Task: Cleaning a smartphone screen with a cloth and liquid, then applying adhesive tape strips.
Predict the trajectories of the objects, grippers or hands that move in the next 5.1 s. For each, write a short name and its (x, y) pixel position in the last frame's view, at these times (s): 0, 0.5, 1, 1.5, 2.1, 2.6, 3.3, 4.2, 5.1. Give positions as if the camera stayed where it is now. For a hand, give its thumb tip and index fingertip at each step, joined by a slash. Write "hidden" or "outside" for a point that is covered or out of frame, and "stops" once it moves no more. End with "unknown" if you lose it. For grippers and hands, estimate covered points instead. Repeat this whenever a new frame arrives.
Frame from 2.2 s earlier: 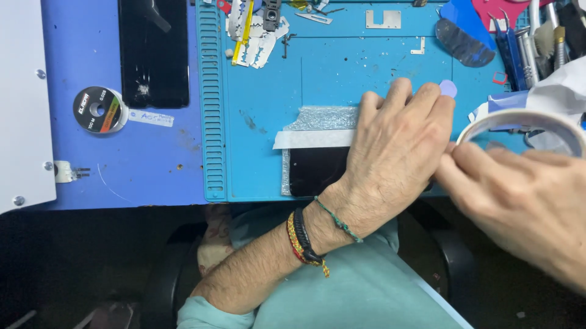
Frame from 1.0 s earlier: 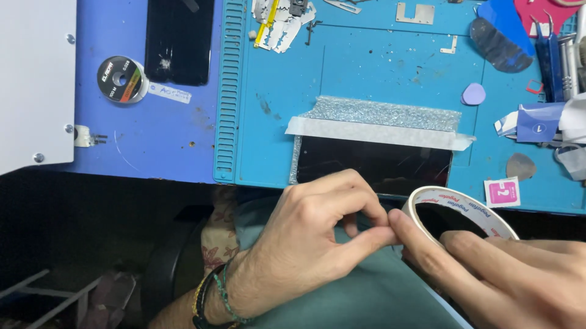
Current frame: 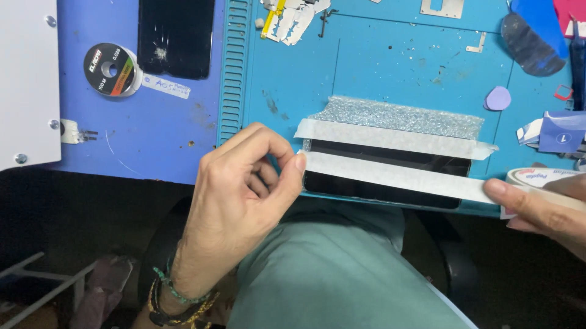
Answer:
white masking tape roll: (548, 186) (539, 177) (535, 175) (535, 175) (535, 174) (534, 173) (531, 173) (536, 164) (551, 165)
masking tape strip: (394, 175) (385, 160) (383, 158) (382, 158) (382, 157) (382, 157) (380, 159) (403, 191) (403, 191)
left hand: (302, 157)/(284, 178) (298, 150)/(282, 171) (299, 148)/(284, 166) (297, 149)/(282, 167) (298, 147)/(283, 165) (297, 146)/(282, 164) (296, 148)/(281, 166) (284, 165)/(264, 142) (442, 259)/(458, 166)
right hand: (493, 195)/(506, 198) (503, 218)/(478, 161) (518, 211)/(475, 161) (519, 208)/(475, 163) (520, 209)/(476, 162) (491, 198)/(486, 174) (507, 201)/(466, 165) (493, 190)/(464, 155) (517, 191)/(467, 156)

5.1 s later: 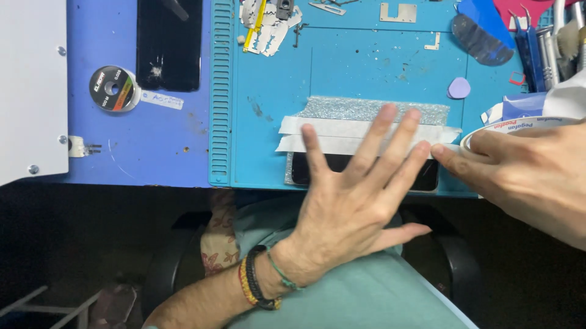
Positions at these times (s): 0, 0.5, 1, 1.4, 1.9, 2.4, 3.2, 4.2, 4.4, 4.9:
white masking tape roll: (517, 135) (517, 131) (513, 151) (509, 155) (498, 158) (501, 159) hidden (527, 205) (517, 214) (441, 212)
left hand: (427, 232)/(425, 138) (394, 223)/(350, 129) (451, 232)/(431, 134) (448, 232)/(446, 138) (447, 142)/(449, 142) (459, 142)/(450, 143) (451, 139)/(444, 145) (449, 118)/(507, 88) (484, 192)/(474, 158) (381, 223)/(368, 240)
right hand: (492, 165)/(441, 137) (499, 165)/(443, 136) (462, 175)/(459, 137) (457, 168)/(482, 137) (475, 154)/(497, 137) (464, 165)/(484, 120) (479, 151)/(503, 164) (483, 219)/(486, 181) (470, 238)/(482, 184) (390, 243)/(375, 201)

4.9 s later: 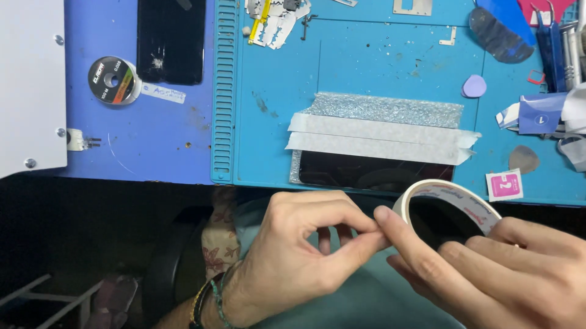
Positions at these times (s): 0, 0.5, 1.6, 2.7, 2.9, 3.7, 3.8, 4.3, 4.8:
white masking tape roll: (451, 219) (515, 200) (509, 177) (503, 174) (503, 175) (501, 174) stops
masking tape strip: hidden (375, 189) (371, 168) (368, 166) stops
left hand: (387, 229)/(374, 247) (300, 170)/(275, 198) (290, 153)/(264, 174) stops
right hand: (396, 250)/(381, 206) (484, 240)/(447, 199) (479, 208)/(446, 169) (480, 201)/(445, 162) (482, 201)/(445, 162) (480, 202)/(443, 165) stops

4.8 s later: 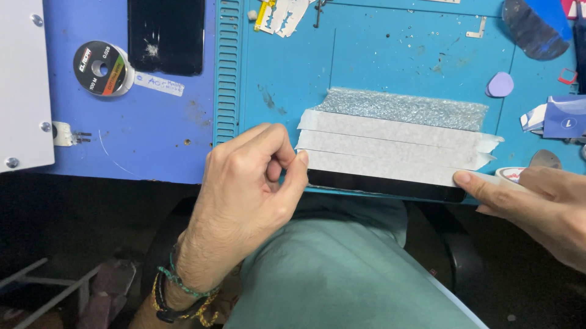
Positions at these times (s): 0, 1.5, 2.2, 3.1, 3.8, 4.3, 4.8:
white masking tape roll: (522, 180) (512, 174) (527, 176) (541, 204) (539, 206) (535, 206) (575, 188)
left hand: (300, 155)/(275, 176) (395, 238)/(377, 155) (406, 248)/(400, 160) (429, 236)/(483, 177) (434, 206)/(488, 181) (492, 178)/(491, 177) (476, 174)/(488, 175)
right hand: (495, 206)/(459, 168) (476, 204)/(458, 167) (481, 207)/(458, 164) (494, 214)/(512, 187) (494, 201)/(521, 166) (490, 210)/(521, 168) (507, 189)/(537, 206)

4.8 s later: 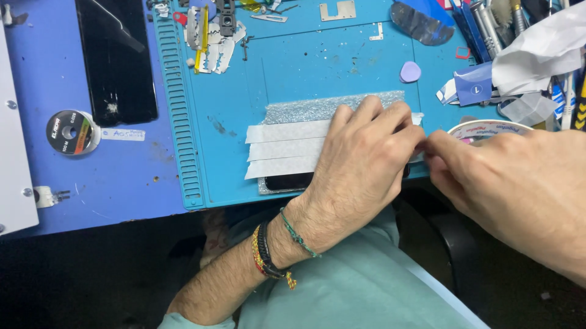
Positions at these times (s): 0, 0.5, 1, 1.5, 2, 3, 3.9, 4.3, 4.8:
white masking tape roll: (490, 139) (492, 184) (501, 196) (436, 212) (463, 210) (470, 160) (467, 159) stops
masking tape strip: hidden hidden hidden hidden (353, 216) (341, 180) stops
left hand: (401, 145)/(408, 143) (397, 141)/(406, 151) (419, 184)/(418, 150) (377, 233)/(386, 228) (298, 208)/(286, 225) (250, 178)/(241, 200) stops
right hand: (440, 154)/(468, 162) (457, 222)/(437, 208) (443, 229)/(435, 186) (413, 327)/(364, 211) (434, 251)/(403, 217) (462, 196)/(417, 161) (453, 192)/(415, 162) (451, 190)/(417, 163) (449, 189)/(414, 162)

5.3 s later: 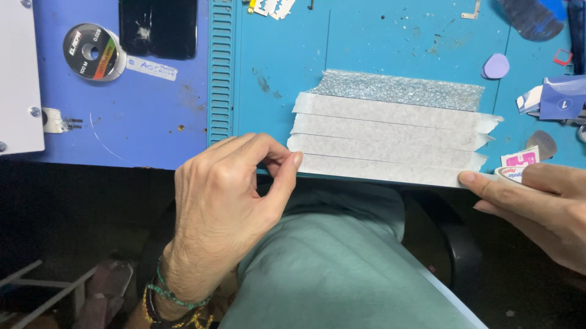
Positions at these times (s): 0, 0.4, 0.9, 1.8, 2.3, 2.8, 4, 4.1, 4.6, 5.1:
white masking tape roll: (523, 179) (521, 178) (516, 176) (506, 180) (506, 180) (519, 181) (542, 181) (539, 180) (577, 185) (573, 192)
masking tape strip: (381, 170) (380, 170) (400, 179) stops
left hand: (292, 152)/(278, 174) (292, 153)/(278, 172) (269, 132)/(252, 146) (447, 215)/(465, 172) (370, 217)/(345, 156) (437, 215)/(471, 171) (484, 169)/(482, 169) (477, 166)/(484, 165) (475, 165)/(475, 169) (481, 173)/(477, 173)
right hand: (492, 208)/(462, 169) (490, 205)/(459, 166) (481, 200)/(460, 166) (469, 198)/(464, 168) (471, 199)/(463, 168) (477, 201)/(478, 170) (477, 194)/(527, 181) (489, 179)/(528, 182) (493, 181)/(522, 198) (500, 179)/(516, 205)

